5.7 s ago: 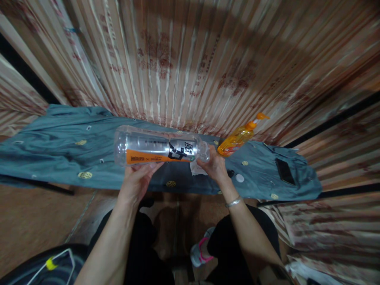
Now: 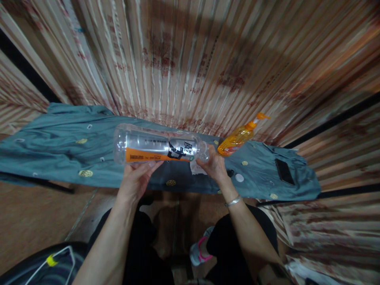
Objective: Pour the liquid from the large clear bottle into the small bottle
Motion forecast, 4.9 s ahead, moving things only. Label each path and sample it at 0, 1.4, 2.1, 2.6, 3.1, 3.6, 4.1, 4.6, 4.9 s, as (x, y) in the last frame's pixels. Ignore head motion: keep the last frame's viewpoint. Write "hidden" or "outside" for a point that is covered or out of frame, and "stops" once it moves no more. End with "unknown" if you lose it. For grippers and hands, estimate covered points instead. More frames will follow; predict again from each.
large clear bottle with orange and silver label: (156, 146) (156, 146) (155, 148) (155, 150) stops

